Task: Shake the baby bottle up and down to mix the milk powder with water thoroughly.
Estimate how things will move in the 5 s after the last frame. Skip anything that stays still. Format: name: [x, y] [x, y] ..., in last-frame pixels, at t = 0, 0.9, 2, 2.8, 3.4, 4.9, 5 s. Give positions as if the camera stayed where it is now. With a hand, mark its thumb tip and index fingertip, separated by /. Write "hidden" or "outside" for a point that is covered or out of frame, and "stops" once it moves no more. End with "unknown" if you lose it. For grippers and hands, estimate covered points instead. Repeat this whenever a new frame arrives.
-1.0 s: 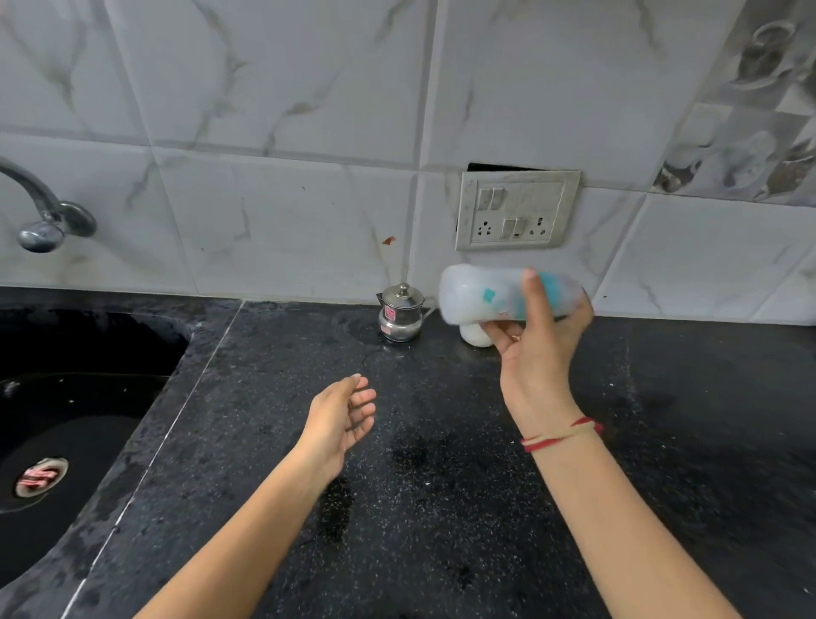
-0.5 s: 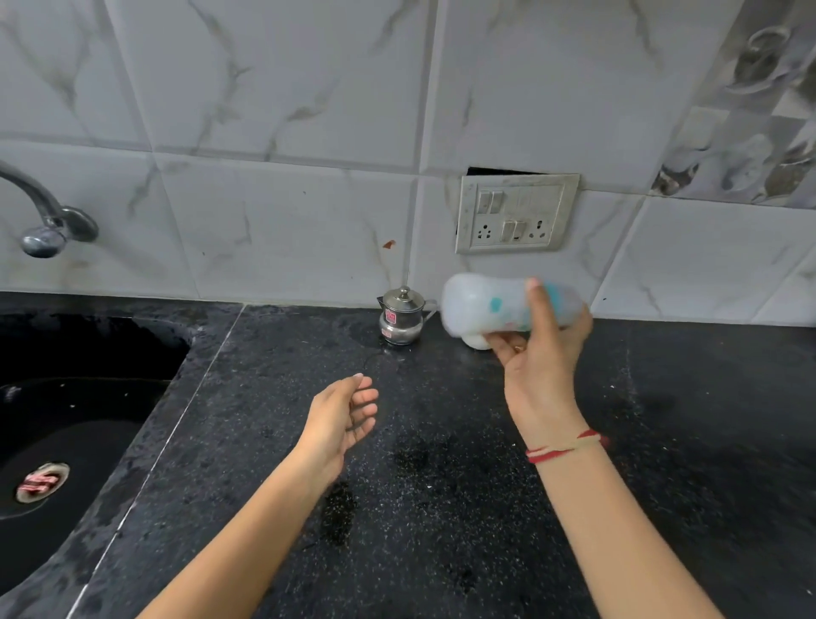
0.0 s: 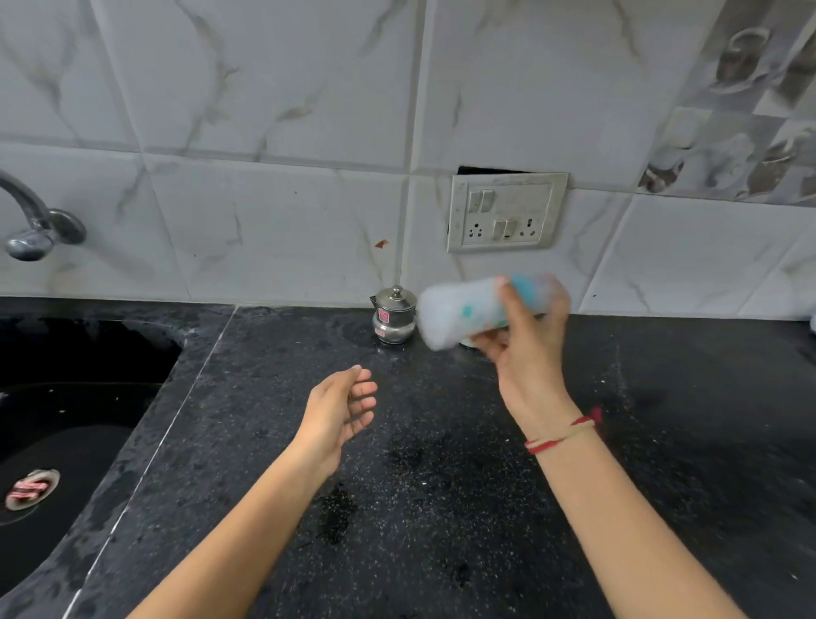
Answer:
baby bottle with blue collar: [486, 309] [422, 328] [534, 260] [544, 266] [487, 313] [430, 344] [459, 323]
left hand: [360, 366]/[372, 373] [380, 343]/[416, 368] [358, 362]/[389, 383] [367, 369]/[392, 389] [370, 383]/[388, 398] [354, 382]/[370, 389] [352, 383]/[368, 391]
right hand: [497, 283]/[528, 269] [451, 313]/[467, 275] [526, 245]/[573, 225] [548, 244]/[589, 224] [492, 279]/[532, 229] [426, 321]/[454, 280] [461, 306]/[493, 282]

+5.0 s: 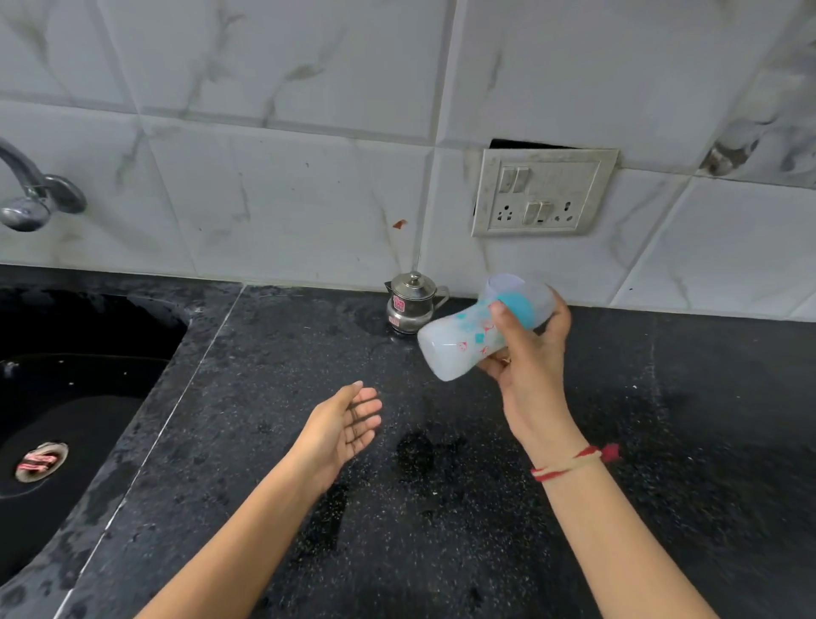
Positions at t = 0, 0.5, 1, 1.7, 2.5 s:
baby bottle with blue collar: [486, 329] [495, 336] [476, 327] [463, 325] [459, 330]
left hand: [361, 384]/[379, 392] [364, 387]/[381, 395] [360, 391]/[375, 400] [349, 395]/[364, 402] [360, 395]/[373, 404]
right hand: [490, 311]/[528, 283] [480, 324]/[519, 286] [463, 321]/[495, 282] [448, 326]/[474, 286] [444, 339]/[462, 292]

